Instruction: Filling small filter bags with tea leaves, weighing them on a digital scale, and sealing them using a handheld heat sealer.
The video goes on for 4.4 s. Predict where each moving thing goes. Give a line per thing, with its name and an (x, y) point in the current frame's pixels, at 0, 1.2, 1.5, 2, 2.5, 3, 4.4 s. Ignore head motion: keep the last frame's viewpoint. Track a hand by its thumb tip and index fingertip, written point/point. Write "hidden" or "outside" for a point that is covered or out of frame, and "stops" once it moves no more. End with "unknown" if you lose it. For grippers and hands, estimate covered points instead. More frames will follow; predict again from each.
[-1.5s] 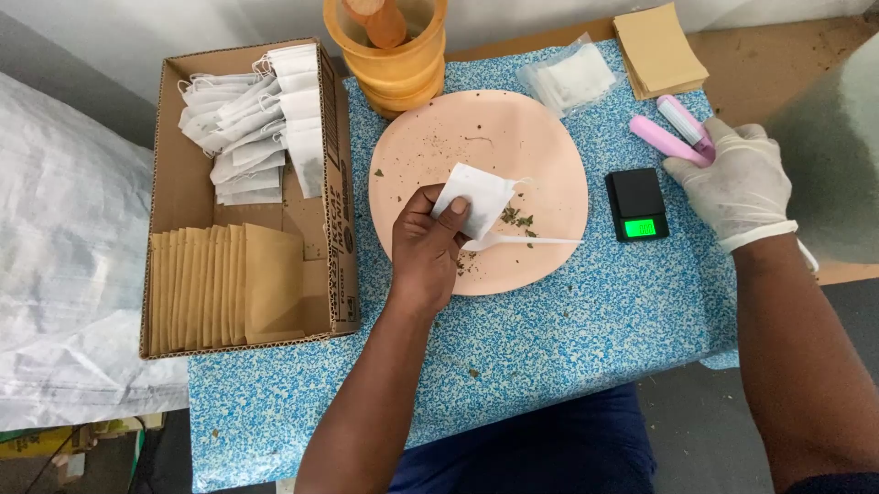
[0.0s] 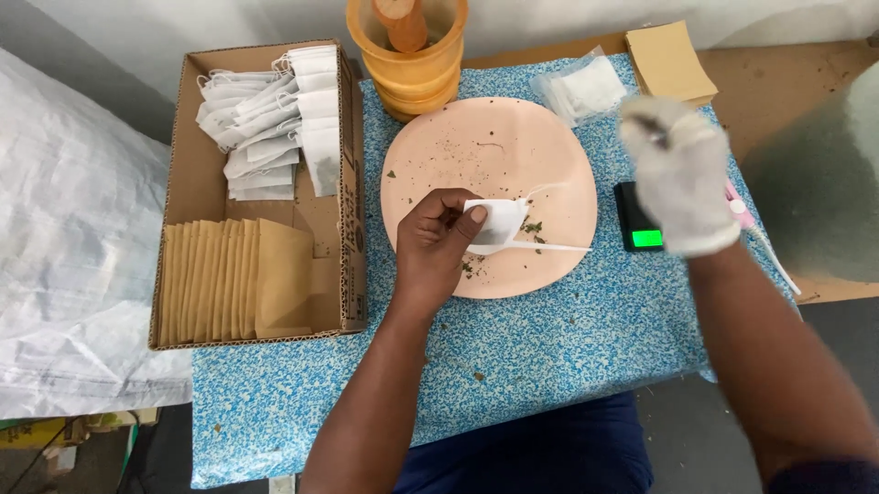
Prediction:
filled white tea filter bag: (493, 224) (488, 231) (467, 295) (449, 292) hidden hidden hidden
brown kraft paper pouch: (670, 62) (669, 46) (639, 68) (557, 128) (511, 180) (493, 175) (515, 159)
left hand: (480, 212)/(478, 204) (473, 224)/(470, 218) (453, 279)/(453, 272) (439, 277)/(429, 250) (494, 219)/(479, 177) (497, 206)/(473, 158) (482, 219)/(482, 181)
right hand: (626, 125)/(615, 113) (730, 70)/(714, 72) unknown

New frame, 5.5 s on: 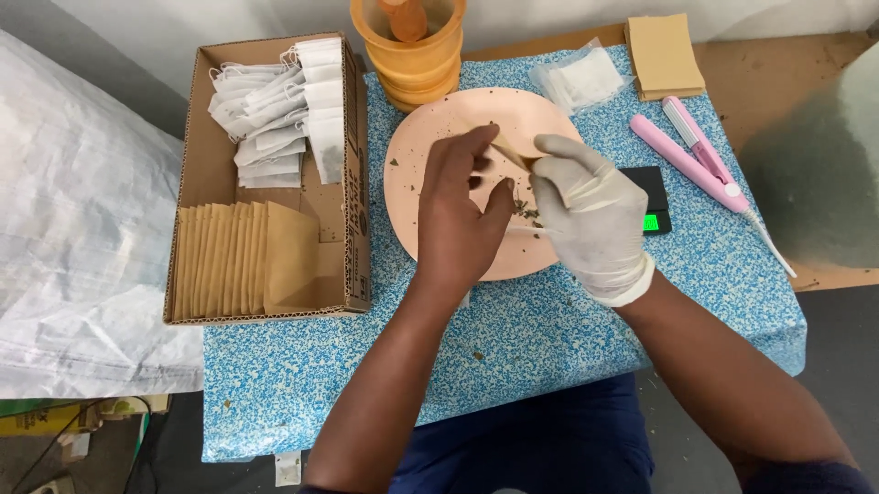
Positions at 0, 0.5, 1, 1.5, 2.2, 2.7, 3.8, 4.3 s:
brown kraft paper pouch: (500, 147) (512, 159) (508, 166) (510, 175) (510, 177) (513, 183) (521, 193) (518, 215)
left hand: (498, 178)/(489, 129) (500, 163)/(506, 149) (487, 173)/(502, 150) (500, 185)/(517, 162) (485, 188)/(507, 154) (475, 187)/(504, 153) (460, 190)/(504, 157) (514, 251)/(552, 174)
right hand: (538, 172)/(532, 174) (534, 180)/(539, 169) (536, 174)/(542, 169) (534, 178)/(545, 174) (537, 192)/(551, 199) (519, 203)/(542, 200) (536, 211)/(539, 132) (569, 188)/(525, 141)

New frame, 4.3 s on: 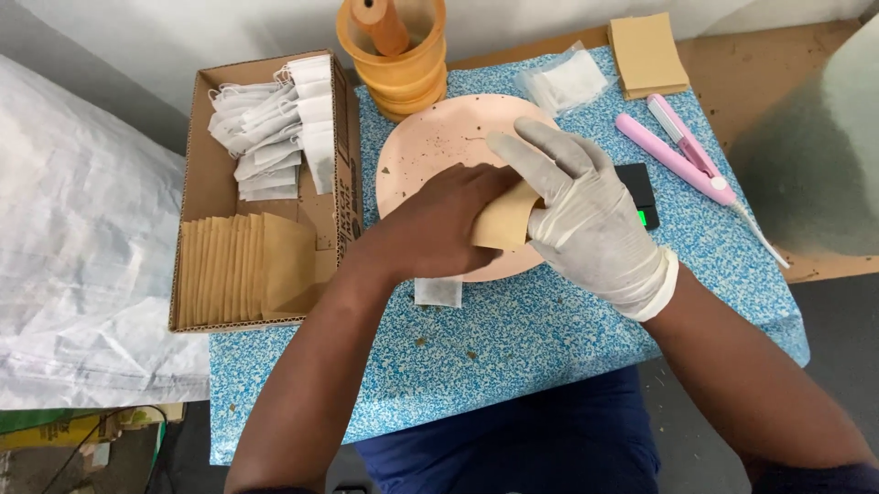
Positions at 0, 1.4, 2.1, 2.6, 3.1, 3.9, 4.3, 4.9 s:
filled white tea filter bag: (438, 283) (438, 283) (438, 283) (438, 283) (440, 278) (521, 184) (517, 188) (506, 184)
brown kraft paper pouch: (500, 218) (488, 218) (444, 228) (414, 266) (409, 270) (450, 243) (459, 227) (460, 226)
left hand: (498, 253)/(531, 178) (478, 244)/(511, 197) (447, 255)/(453, 183) (429, 288)/(417, 218) (423, 290)/(412, 222) (465, 266)/(447, 201) (477, 240)/(440, 184) (476, 243)/(438, 183)
right hand: (548, 190)/(500, 147) (511, 229)/(489, 226) (558, 192)/(539, 167) (463, 251)/(452, 229) (450, 252)/(445, 248) (570, 177)/(564, 154) (558, 181)/(561, 155) (553, 177)/(550, 152)

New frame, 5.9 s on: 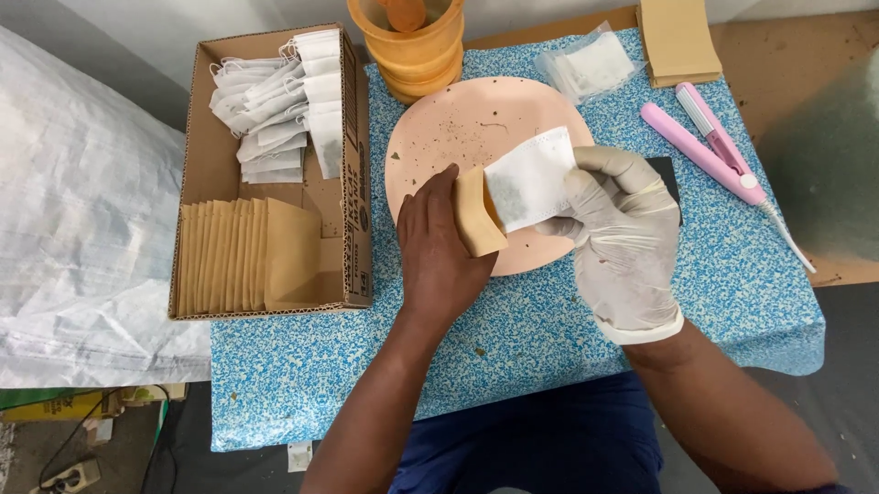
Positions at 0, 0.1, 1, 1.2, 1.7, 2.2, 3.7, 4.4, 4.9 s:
filled white tea filter bag: (529, 180) (528, 184) (512, 196) (513, 196) (519, 204) (524, 234) (529, 288) hidden hidden
brown kraft paper pouch: (472, 214) (470, 213) (474, 213) (477, 214) (485, 219) (494, 243) (501, 285) (507, 295) (501, 288)
left hand: (492, 239)/(451, 170) (489, 239)/(450, 170) (491, 236)/(454, 169) (490, 238)/(455, 169) (494, 251)/(474, 169) (511, 278)/(510, 196) (517, 325)/(549, 248) (520, 333)/(553, 280) (516, 319)/(552, 273)
right hand: (568, 176)/(570, 157) (568, 182)/(570, 162) (539, 210)/(551, 171) (539, 209)/(550, 176) (545, 228)/(545, 192) (563, 248)/(542, 219) (553, 278)/(543, 276) (547, 287)/(511, 294) (553, 325)/(523, 288)

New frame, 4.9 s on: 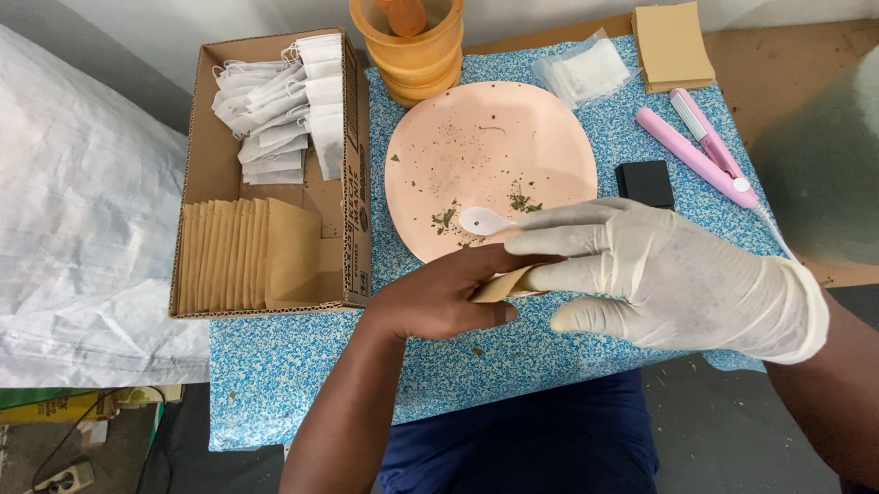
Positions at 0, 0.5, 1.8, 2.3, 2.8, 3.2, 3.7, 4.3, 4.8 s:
brown kraft paper pouch: (501, 285) (515, 298) (518, 264) (514, 266) (513, 266) (507, 268) (501, 287) (499, 278) (499, 268)
left hand: (516, 316)/(552, 271) (516, 325)/(571, 273) (480, 269)/(517, 219) (477, 270)/(518, 217) (475, 266)/(516, 218) (463, 272)/(509, 224) (460, 280)/(507, 234) (465, 269)/(513, 230) (474, 258)/(514, 223)
right hand: (552, 320)/(523, 285) (531, 308)/(514, 282) (534, 276)/(539, 266) (536, 278)/(540, 252) (538, 275)/(532, 246) (539, 274)/(523, 245) (517, 302)/(537, 291) (514, 305)/(513, 279) (512, 291)/(510, 267)

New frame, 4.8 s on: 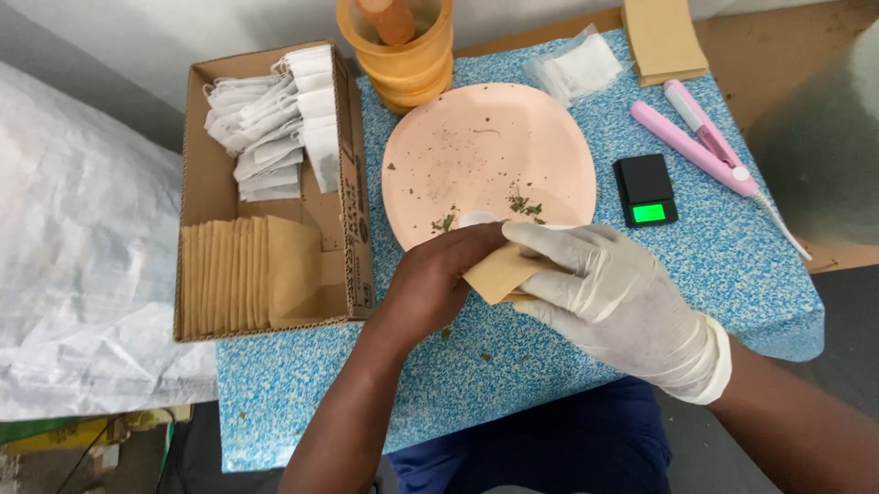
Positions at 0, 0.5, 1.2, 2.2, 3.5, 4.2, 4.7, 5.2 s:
brown kraft paper pouch: (500, 273) (498, 268) (497, 256) (494, 255) (493, 243) (482, 241) stops
pink handheld heat sealer: (698, 140) (698, 140) (698, 140) (698, 140) (698, 140) (698, 138) (710, 119) (547, 216)
left hand: (474, 263)/(512, 227) (462, 264)/(508, 224) (457, 263)/(501, 223) (484, 298)/(502, 203) (476, 229)/(479, 224) (467, 230)/(467, 217) stops
right hand: (514, 297)/(510, 273) (515, 288)/(518, 269) (513, 265)/(521, 258) (542, 235)/(535, 245) (529, 214)/(544, 163) (691, 157)/(711, 124) (712, 145)/(730, 100) (549, 243)/(546, 180)

